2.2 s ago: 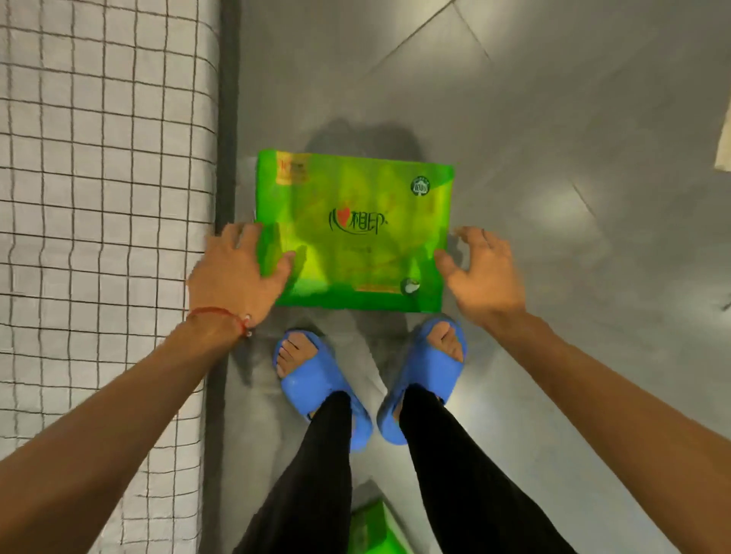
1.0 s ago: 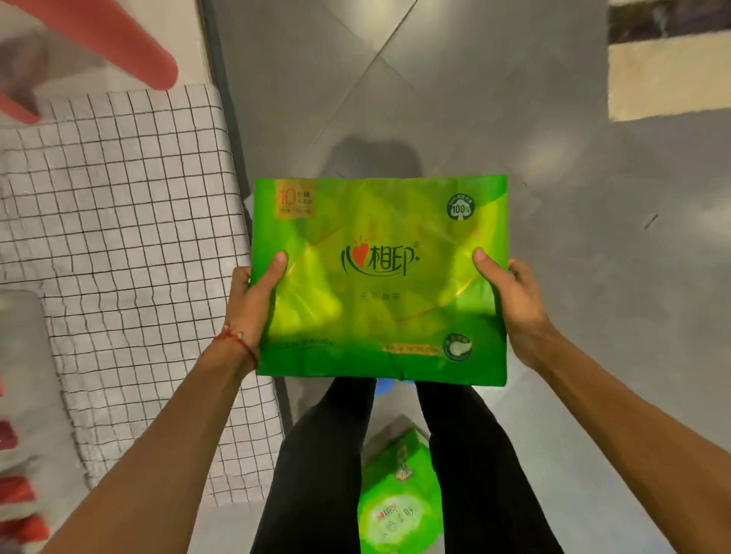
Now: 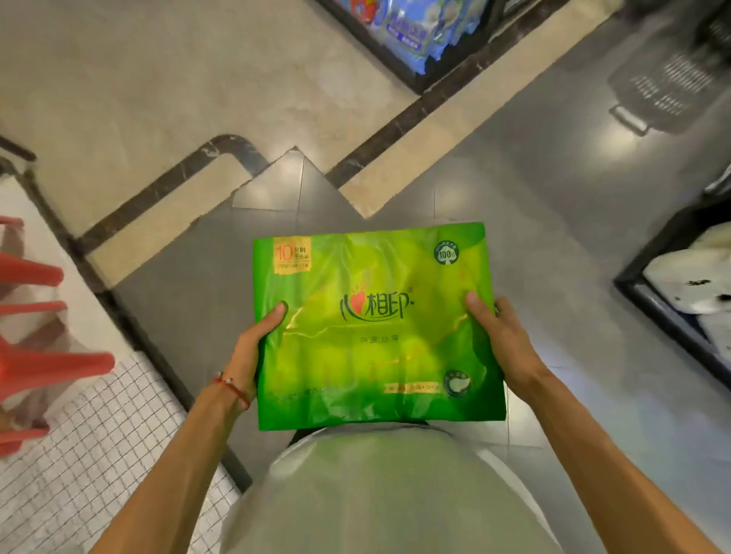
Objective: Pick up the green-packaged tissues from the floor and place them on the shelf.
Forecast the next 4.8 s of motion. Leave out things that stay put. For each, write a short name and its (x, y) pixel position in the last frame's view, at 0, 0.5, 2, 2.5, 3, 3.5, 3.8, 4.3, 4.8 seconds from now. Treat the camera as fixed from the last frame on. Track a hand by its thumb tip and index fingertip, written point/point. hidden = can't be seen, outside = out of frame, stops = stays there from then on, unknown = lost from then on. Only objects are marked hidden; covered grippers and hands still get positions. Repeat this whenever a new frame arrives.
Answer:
yellow-green 10-roll tissue pack: (378, 327) (526, 146) outside outside outside outside outside outside outside
left hand: (297, 312)/(309, 314) (428, 114)/(436, 136) outside outside outside outside outside outside outside
right hand: (471, 297)/(468, 301) (629, 136)/(604, 161) outside outside outside outside outside outside outside

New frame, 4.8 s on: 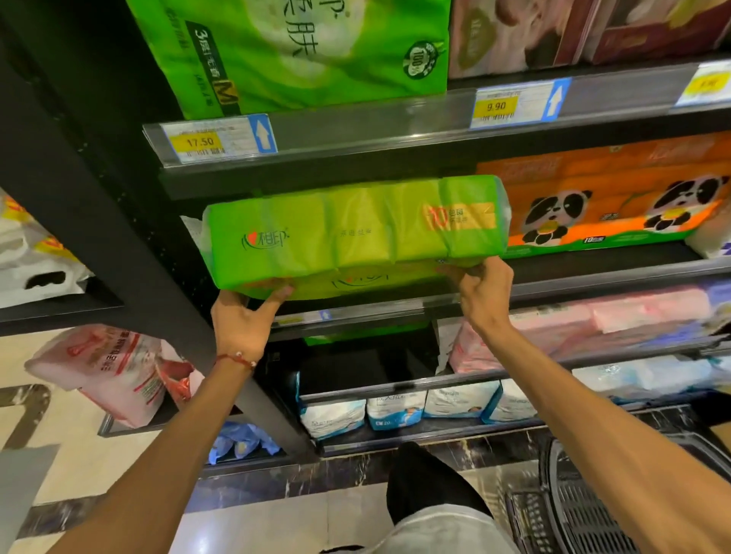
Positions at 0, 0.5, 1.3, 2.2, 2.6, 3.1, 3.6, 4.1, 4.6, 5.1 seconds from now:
yellow-green 10-roll tissue pack: (359, 249) (351, 231) (344, 227) (345, 238) (345, 238) hidden hidden hidden hidden hidden
left hand: (289, 290)/(266, 277) (294, 253)/(254, 233) (290, 266)/(252, 248) outside/(186, 542) outside unknown
right hand: (454, 275)/(455, 260) (419, 233)/(443, 233) (425, 275)/(447, 242) (303, 541)/(310, 482) outside outside unknown

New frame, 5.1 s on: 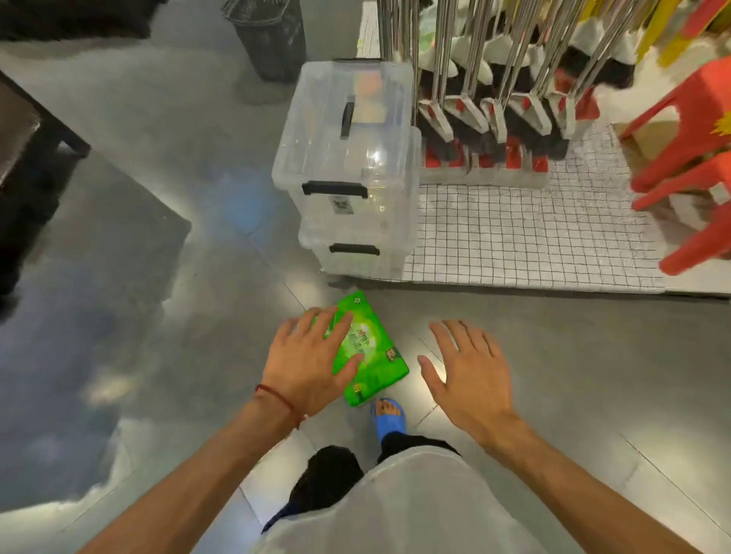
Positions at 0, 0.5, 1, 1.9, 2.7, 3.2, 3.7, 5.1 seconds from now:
bright green 12-pack tissue pack: (365, 347) (365, 347) (365, 347) (365, 347) (353, 354) (341, 374) (361, 458) outside
left hand: (357, 357)/(343, 321) (298, 266)/(308, 244) (291, 285)/(307, 267) (338, 329)/(342, 313) (341, 317)/(339, 316) (336, 319)/(335, 313) (379, 379)/(374, 353) outside
right hand: (427, 353)/(440, 332) (367, 303)/(394, 303) (342, 344)/(366, 352) (374, 381)/(387, 390) (385, 388)/(379, 388) (372, 429)/(363, 435) outside unknown

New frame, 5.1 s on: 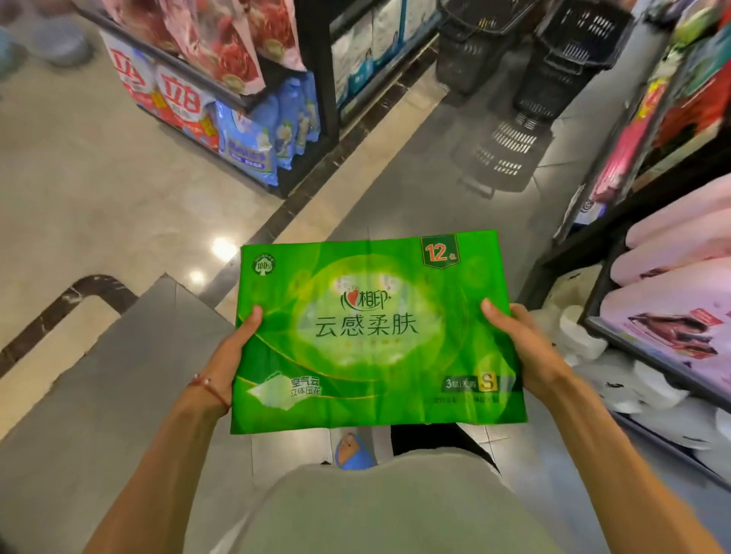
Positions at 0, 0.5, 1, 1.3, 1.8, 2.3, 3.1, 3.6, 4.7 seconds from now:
bright green 12-pack tissue pack: (377, 332) (428, 146) (446, 23) outside outside outside (422, 10) outside outside
left hand: (264, 311)/(285, 323) (345, 131)/(343, 149) outside/(380, 34) outside outside/(437, 2) outside/(394, 10) (408, 11)/(390, 33) outside outside
right hand: (476, 305)/(481, 308) (512, 116)/(509, 134) outside/(509, 10) outside outside outside outside outside outside

